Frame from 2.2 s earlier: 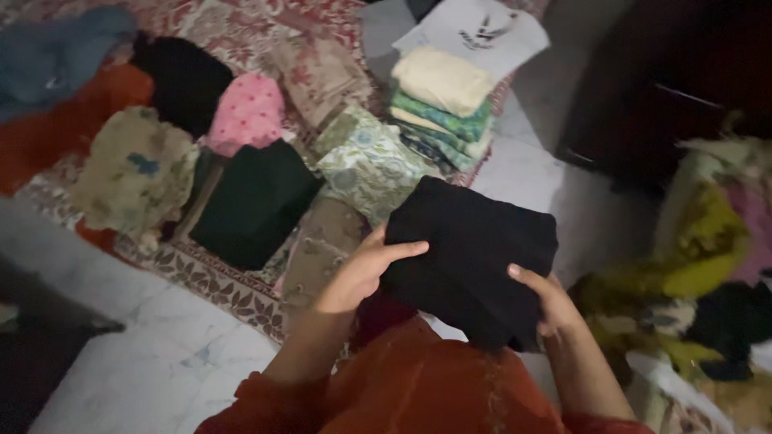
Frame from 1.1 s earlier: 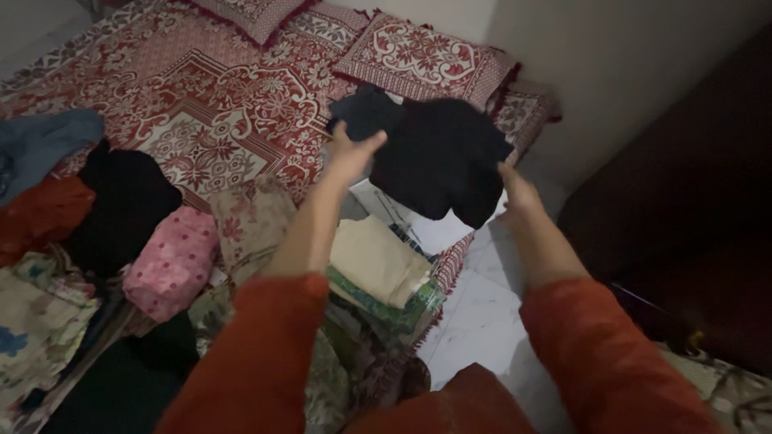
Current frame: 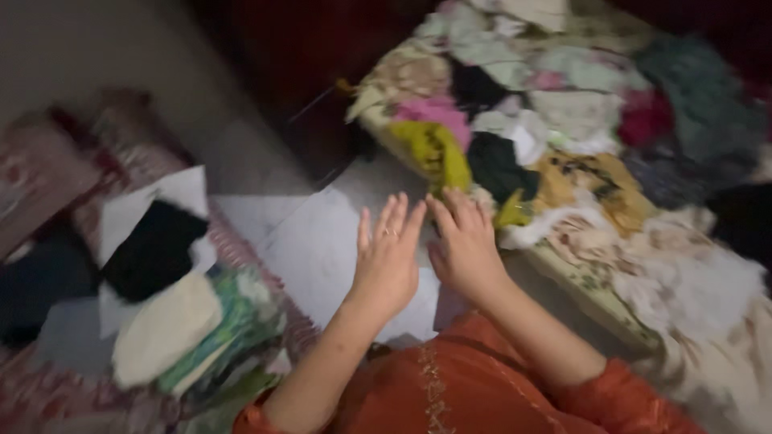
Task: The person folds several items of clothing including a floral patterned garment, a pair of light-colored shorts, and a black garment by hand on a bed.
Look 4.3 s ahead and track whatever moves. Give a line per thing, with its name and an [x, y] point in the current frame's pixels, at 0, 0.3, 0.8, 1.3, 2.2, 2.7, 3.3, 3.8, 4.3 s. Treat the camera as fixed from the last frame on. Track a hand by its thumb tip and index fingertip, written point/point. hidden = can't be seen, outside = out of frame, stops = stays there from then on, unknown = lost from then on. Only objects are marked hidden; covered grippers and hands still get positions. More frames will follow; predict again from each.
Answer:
dark green garment: [497, 166] [497, 166] [497, 166] [497, 166] [614, 200] [680, 267] [724, 395] [610, 393] [588, 407]
left hand: [408, 254]/[418, 205] [513, 295]/[534, 255] [590, 306]/[605, 272] [550, 243]/[549, 220] [713, 208]/[724, 198] [687, 195]/[697, 162] [705, 343]/[738, 339] [627, 343]/[630, 347] outside/[700, 432]
right hand: [432, 247]/[429, 196] [550, 291]/[563, 246] [605, 328]/[615, 297] [605, 263]/[610, 240] [620, 208]/[654, 180] [732, 319]/[732, 290] outside outside outside/[694, 405]

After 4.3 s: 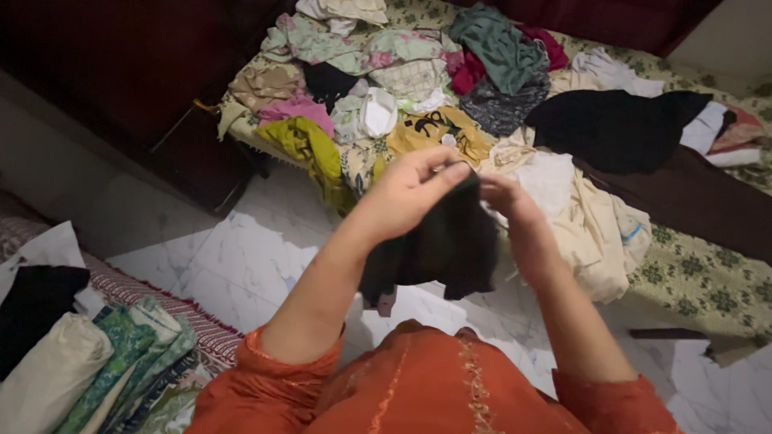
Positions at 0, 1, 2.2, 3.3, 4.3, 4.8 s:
dark green garment: [440, 241] [476, 261] [500, 236] [449, 246] [495, 246] [513, 215]
left hand: [466, 170]/[465, 181] [461, 200]/[480, 186] [374, 195]/[380, 202] [465, 198]/[464, 197] [415, 214]/[424, 213] [421, 172]/[457, 189]
right hand: [505, 212]/[485, 186] [460, 239]/[487, 184] [628, 194]/[631, 183] [459, 236]/[458, 184] [637, 212]/[625, 212] [654, 178]/[599, 189]

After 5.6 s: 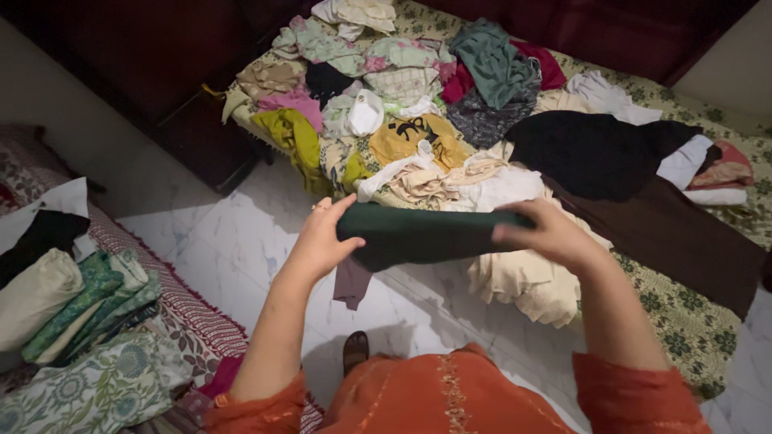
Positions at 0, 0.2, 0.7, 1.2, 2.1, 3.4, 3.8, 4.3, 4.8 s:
dark green garment: [428, 234] [427, 244] [377, 222] [336, 213] [403, 236] [409, 285] [303, 254] [151, 271] [0, 238]
left hand: [359, 241]/[352, 198] [330, 231]/[342, 214] [333, 167]/[345, 177] [327, 187]/[322, 152] [334, 277]/[376, 257] [366, 267]/[370, 248] [283, 280]/[248, 233] [86, 278]/[98, 277] outside
right hand: [503, 238]/[501, 222] [519, 234]/[519, 213] [435, 150]/[447, 173] [362, 198]/[350, 167] [432, 188]/[428, 179] [431, 261]/[432, 197] [330, 260]/[316, 222] [173, 236]/[176, 220] [58, 229]/[76, 229]

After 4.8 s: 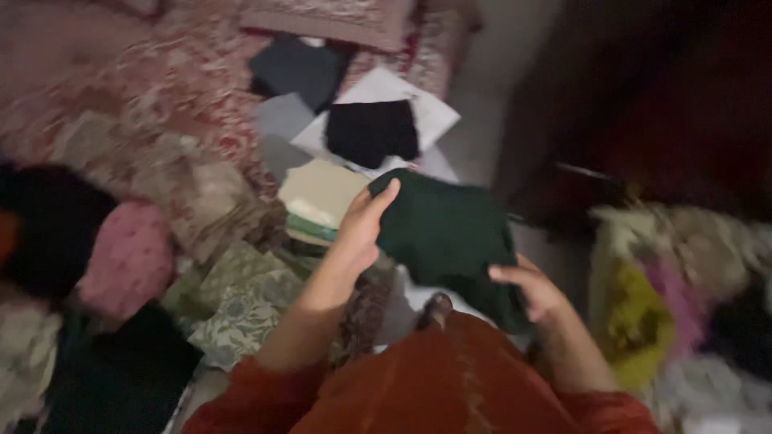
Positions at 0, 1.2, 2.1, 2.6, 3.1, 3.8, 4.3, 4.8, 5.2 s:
dark green garment: [449, 241] [358, 135] stops
mauve garment: [482, 432] [482, 432] [482, 432] [482, 432] [435, 386] outside outside outside outside
left hand: [392, 182]/[405, 181] [459, 132]/[465, 100] [547, 405]/[583, 423] [476, 402]/[491, 419] [478, 386]/[490, 408] outside outside outside [722, 320]/[706, 331]
right hand: [478, 278]/[472, 256] [464, 140]/[487, 104] [536, 403]/[571, 426] [464, 401]/[473, 414] [441, 361]/[445, 375] outside outside outside outside

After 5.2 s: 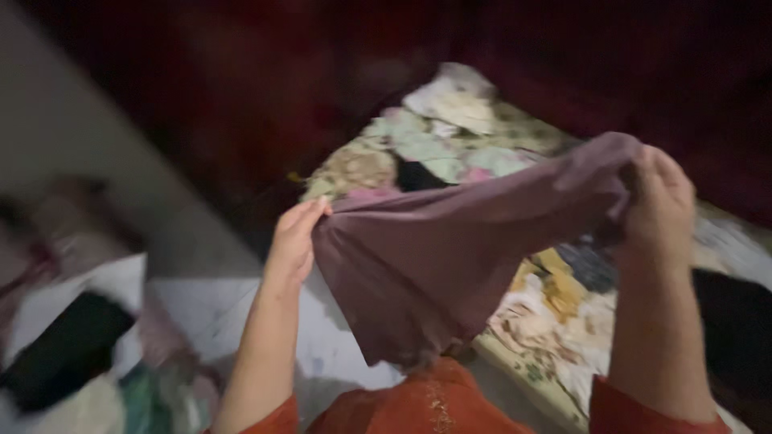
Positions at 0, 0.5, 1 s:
mauve garment: [446, 253] [428, 303] [444, 378]
left hand: [320, 199]/[327, 210] [272, 353]/[247, 345] [302, 341]/[315, 328]
right hand: [643, 150]/[618, 160] [584, 206]/[571, 209] [619, 307]/[604, 318]

